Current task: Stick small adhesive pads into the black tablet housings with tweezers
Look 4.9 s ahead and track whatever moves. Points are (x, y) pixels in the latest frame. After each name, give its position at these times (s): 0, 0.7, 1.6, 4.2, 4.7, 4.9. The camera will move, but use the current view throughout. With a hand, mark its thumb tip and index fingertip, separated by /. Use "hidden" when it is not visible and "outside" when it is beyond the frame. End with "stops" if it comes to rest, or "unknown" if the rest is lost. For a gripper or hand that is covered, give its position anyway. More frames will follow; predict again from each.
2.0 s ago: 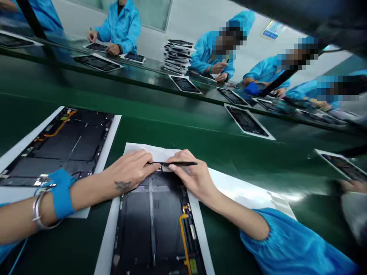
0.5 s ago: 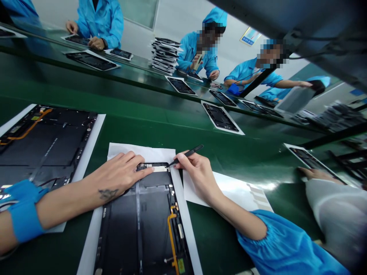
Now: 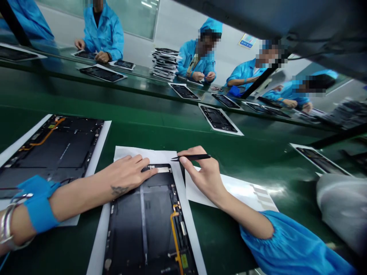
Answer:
black tweezers: (192, 157) hidden (178, 174) (197, 86) (333, 193) (318, 209)
black tablet housing on white liner: (219, 119) (219, 119) (219, 119) (177, 86) (164, 149) (160, 169)
left hand: (142, 171)/(158, 168) (141, 171)/(150, 169) (139, 176)/(151, 171) (146, 75)/(145, 77) unknown
right hand: (181, 158)/(178, 157) (157, 168)/(157, 170) (177, 171)/(167, 171) (189, 89)/(186, 96) (354, 183)/(285, 168) (360, 197)/(286, 190)

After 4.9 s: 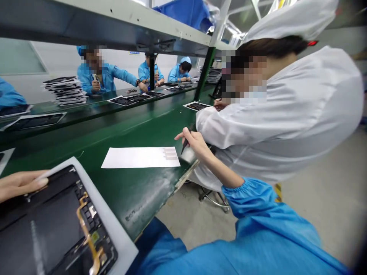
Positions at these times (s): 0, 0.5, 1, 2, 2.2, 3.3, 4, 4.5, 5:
black tweezers: (185, 143) (183, 146) (179, 146) (186, 134) (160, 139) (81, 167) stops
black tablet housing on white liner: (62, 197) (86, 240) stops
small white adhesive pad: hidden hidden hidden (174, 143) (151, 151) (94, 184) stops
right hand: (183, 128)/(177, 142) (177, 145)/(178, 150) (173, 145)/(176, 152) (177, 133)/(178, 137) (153, 140)/(158, 142) (65, 172)/(92, 172) stops

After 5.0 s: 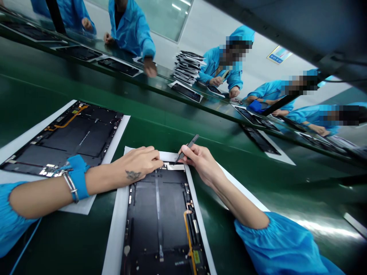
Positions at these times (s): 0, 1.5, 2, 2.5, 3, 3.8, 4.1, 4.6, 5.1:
black tweezers: (188, 149) (186, 162) (204, 156) (205, 156) (205, 157) (204, 156) (203, 146) (169, 164) (184, 165)
left hand: (150, 162)/(158, 167) (151, 161)/(162, 166) (154, 162)/(168, 165) (156, 162)/(170, 165) (156, 162)/(171, 165) (153, 162)/(170, 166) (160, 162)/(181, 166) (157, 168)/(164, 166) (158, 168)/(164, 168)
right hand: (180, 145)/(184, 157) (178, 161)/(174, 163) (197, 153)/(192, 157) (198, 154)/(192, 159) (197, 154)/(192, 159) (202, 151)/(194, 156) (196, 149)/(188, 152) (171, 167)/(170, 169) (184, 165)/(181, 167)

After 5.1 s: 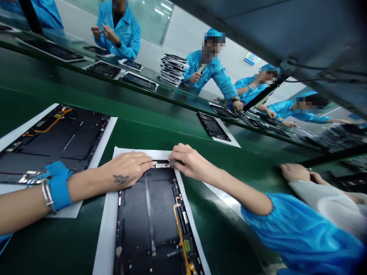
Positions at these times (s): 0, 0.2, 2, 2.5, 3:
black tweezers: (173, 162) (170, 176) hidden hidden hidden
black tablet housing on white liner: (153, 222) (153, 222) hidden (122, 96) (122, 96)
black tablet housing on white liner: (214, 127) (214, 127) (212, 119) (198, 117) (201, 120)
right hand: (172, 162)/(170, 164) (169, 175)/(160, 169) (223, 132)/(221, 134) (208, 124)/(211, 123) (210, 127)/(213, 125)

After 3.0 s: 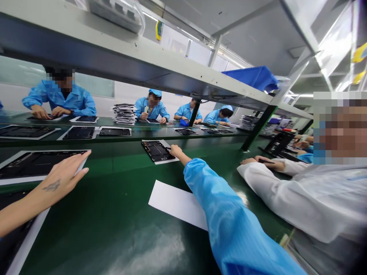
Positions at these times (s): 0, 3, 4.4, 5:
black tweezers: hidden (251, 205) (263, 198) (148, 190)
black tablet housing on white liner: (159, 150) outside stops
small white adhesive pad: hidden hidden (235, 200) (132, 219)
left hand: (84, 167)/(87, 153) (166, 208)/(171, 190) (227, 240)/(232, 221) (99, 222)/(103, 219)
right hand: (170, 153)/(172, 150) (249, 202)/(237, 203) (264, 198)/(249, 198) (139, 195)/(141, 196)

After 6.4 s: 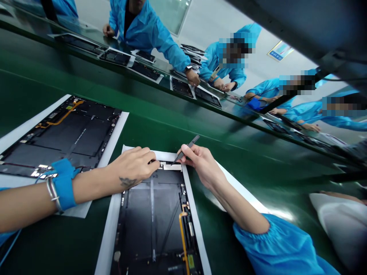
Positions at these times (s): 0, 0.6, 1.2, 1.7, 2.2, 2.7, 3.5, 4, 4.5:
black tweezers: (186, 150) (186, 150) (185, 159) (183, 170) (193, 159) (200, 158) (199, 156) (172, 160) hidden
left hand: (149, 163)/(155, 164) (150, 163)/(159, 164) (152, 163)/(158, 164) (152, 164)/(157, 163) (151, 163)/(157, 165) (153, 163)/(168, 165) (153, 164)/(165, 163) (148, 163)/(156, 162) (146, 169)/(155, 164)
right hand: (180, 144)/(183, 159) (179, 146)/(180, 158) (175, 158)/(170, 162) (172, 170)/(171, 167) (183, 159)/(179, 162) (195, 153)/(187, 159) (195, 153)/(186, 157) (176, 161)/(172, 163) (165, 164)/(163, 166)

